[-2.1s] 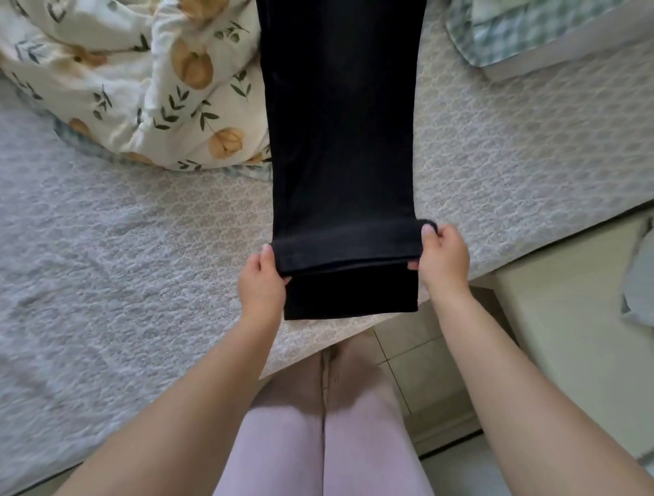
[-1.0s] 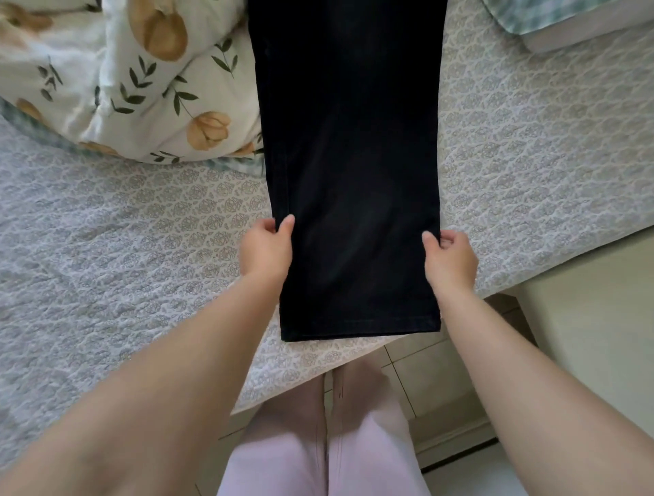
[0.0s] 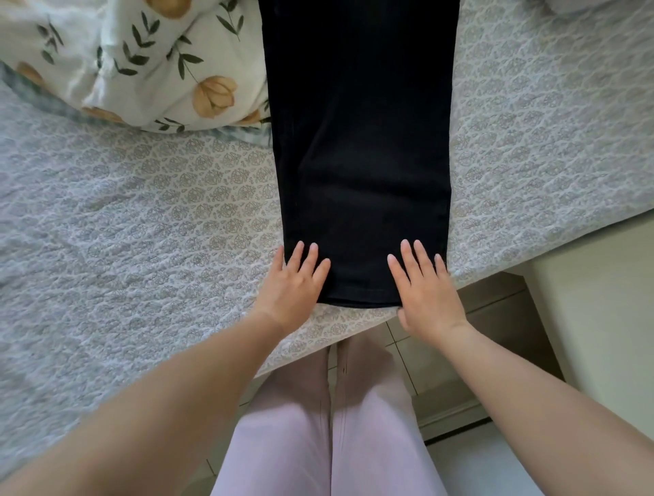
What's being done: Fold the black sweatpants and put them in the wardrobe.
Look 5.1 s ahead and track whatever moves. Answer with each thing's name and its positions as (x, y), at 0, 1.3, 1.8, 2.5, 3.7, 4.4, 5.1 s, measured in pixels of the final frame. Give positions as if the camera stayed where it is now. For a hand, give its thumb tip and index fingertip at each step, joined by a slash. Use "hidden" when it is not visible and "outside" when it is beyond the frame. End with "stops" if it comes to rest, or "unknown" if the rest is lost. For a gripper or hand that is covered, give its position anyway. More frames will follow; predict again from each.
black sweatpants with white drawstring: (363, 143) (370, 128) (370, 121) (371, 138) (369, 131) (367, 146) (366, 157)
left hand: (307, 283)/(324, 250) (305, 338)/(309, 338) (316, 241)/(314, 232) (307, 282)/(306, 276) (304, 166)/(279, 163) (309, 244)/(310, 204) (294, 283)/(307, 217)
right hand: (399, 302)/(394, 249) (440, 340)/(441, 345) (433, 235)/(434, 232) (444, 260)/(451, 261) (431, 192)/(465, 184) (398, 274)/(401, 217) (423, 275)/(415, 252)

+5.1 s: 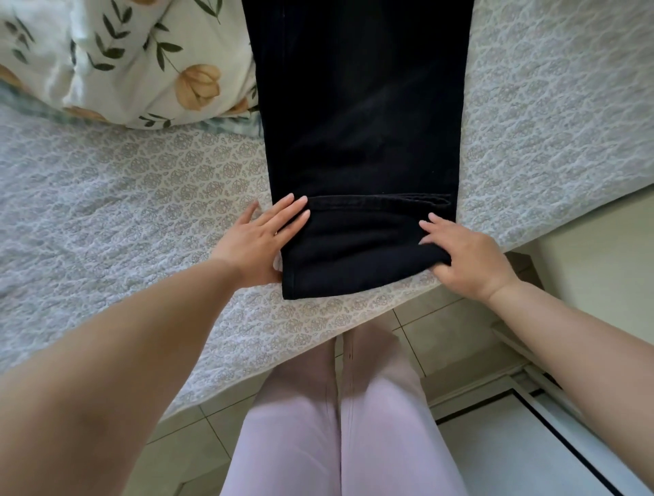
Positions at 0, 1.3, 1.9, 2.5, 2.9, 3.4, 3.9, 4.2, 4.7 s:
black sweatpants with white drawstring: (362, 141) (365, 62) (386, 117) (386, 113) (386, 92) (382, 89) (382, 92) (387, 92) (384, 118)
left hand: (296, 276)/(305, 208) (284, 152)/(278, 148) (320, 247)/(309, 260) (295, 154)/(280, 155) (309, 78)/(271, 59) (269, 44)/(263, 53) (288, 104)/(281, 117) (301, 112)/(270, 95) (333, 174)/(309, 130)
right hand: (427, 261)/(417, 237) (446, 140)/(454, 145) (454, 238)/(477, 255) (477, 163)/(497, 159) (479, 107)/(488, 116) (475, 99)/(487, 107) (483, 73)/(494, 87) (474, 76)/(506, 49) (417, 192)/(440, 152)

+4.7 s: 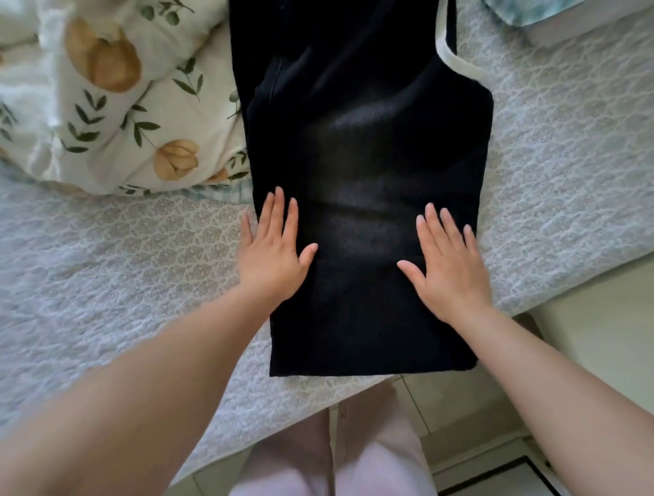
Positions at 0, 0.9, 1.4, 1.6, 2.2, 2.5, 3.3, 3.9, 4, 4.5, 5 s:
black sweatpants with white drawstring: (366, 184) (366, 190) (365, 179) (366, 181) (373, 219) (371, 208) (372, 207) (360, 173) (364, 180) (360, 173) (360, 186)
left hand: (314, 240)/(290, 196) (293, 348)/(320, 309) (306, 319)/(315, 320) (303, 331)/(308, 334) (301, 362)/(316, 348) (297, 283)/(274, 247) (314, 83)/(268, 65) (352, 90)/(341, 37) (338, 111)/(332, 67) (362, 248)/(370, 212) (325, 328)/(311, 258)
right hand: (402, 259)/(425, 216) (462, 381)/(437, 322) (446, 325)/(454, 288) (453, 331)/(457, 311) (457, 364)/(454, 344) (453, 292)/(475, 275) (437, 77)/(471, 42) (368, 81)/(380, 32) (374, 96)/(382, 52) (397, 209)/(387, 170) (418, 320)/(431, 271)

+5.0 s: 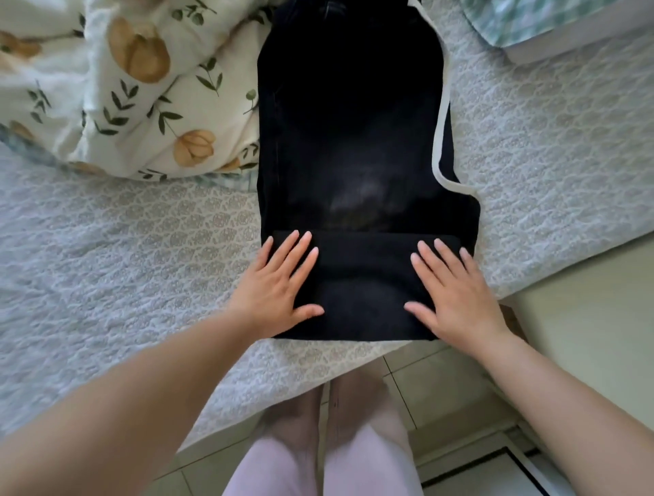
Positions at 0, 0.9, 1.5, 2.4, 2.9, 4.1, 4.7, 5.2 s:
black sweatpants with white drawstring: (360, 179) (356, 204) (352, 223) (354, 219) (350, 219) (357, 229) (355, 221) (347, 223)
left hand: (324, 304)/(313, 243) (284, 334)/(285, 337) (275, 259)/(285, 237) (369, 239)/(362, 219) (302, 181)/(296, 163) (390, 145)/(383, 107) (370, 152)/(375, 114) (283, 124)/(257, 99)
right hand: (407, 300)/(421, 259) (444, 337)/(432, 329) (438, 245)/(447, 226) (493, 136)/(486, 154) (365, 163)/(350, 168) (396, 78)/(398, 87) (477, 37)/(457, 51) (365, 163)/(345, 135)

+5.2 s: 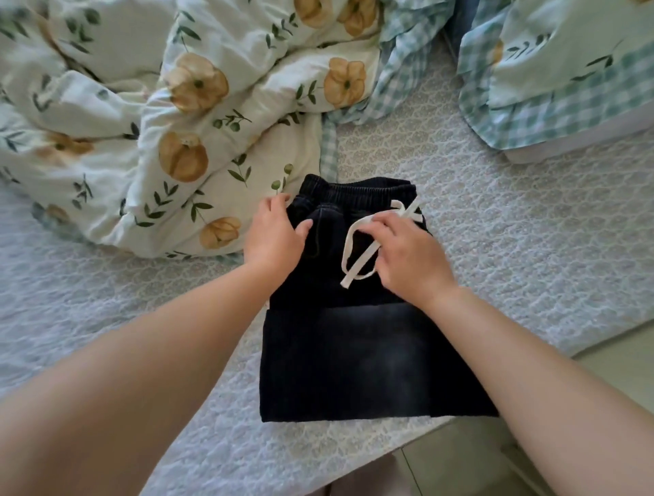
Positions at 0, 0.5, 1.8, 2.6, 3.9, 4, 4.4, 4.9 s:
black sweatpants with white drawstring: (366, 309) (372, 311) (367, 299) (369, 293) (372, 325) stops
left hand: (306, 215)/(282, 191) (328, 237)/(318, 226) (295, 420)/(311, 341) (322, 390)/(346, 341) (346, 305)/(336, 268) (334, 299)/(315, 264) (288, 261)/(266, 272) (288, 254)/(278, 269)
right hand: (383, 253)/(364, 228) (398, 226)/(408, 214) (424, 436)/(414, 354) (460, 412)/(449, 366) (425, 295)/(437, 268) (430, 292)/(454, 268) (451, 282)/(469, 287) (493, 263)/(495, 290)

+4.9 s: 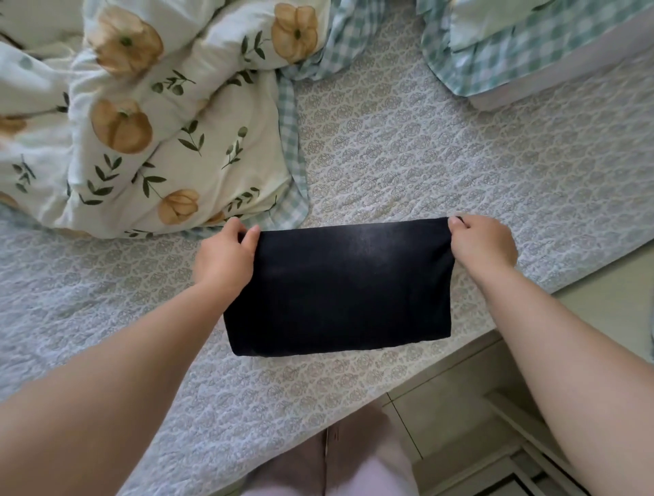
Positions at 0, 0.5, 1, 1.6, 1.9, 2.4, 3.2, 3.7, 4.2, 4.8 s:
black sweatpants with white drawstring: (343, 286) (344, 288) (341, 287) (411, 263) outside hidden hidden hidden hidden hidden
left hand: (251, 223)/(243, 240) (257, 271)/(249, 280) (281, 286)/(276, 295) (314, 216)/(290, 231) (602, 26)/(446, 132) unknown
right hand: (459, 216)/(461, 242) (427, 263)/(422, 277) (391, 296)/(385, 293) (511, 284)/(465, 279) outside unknown

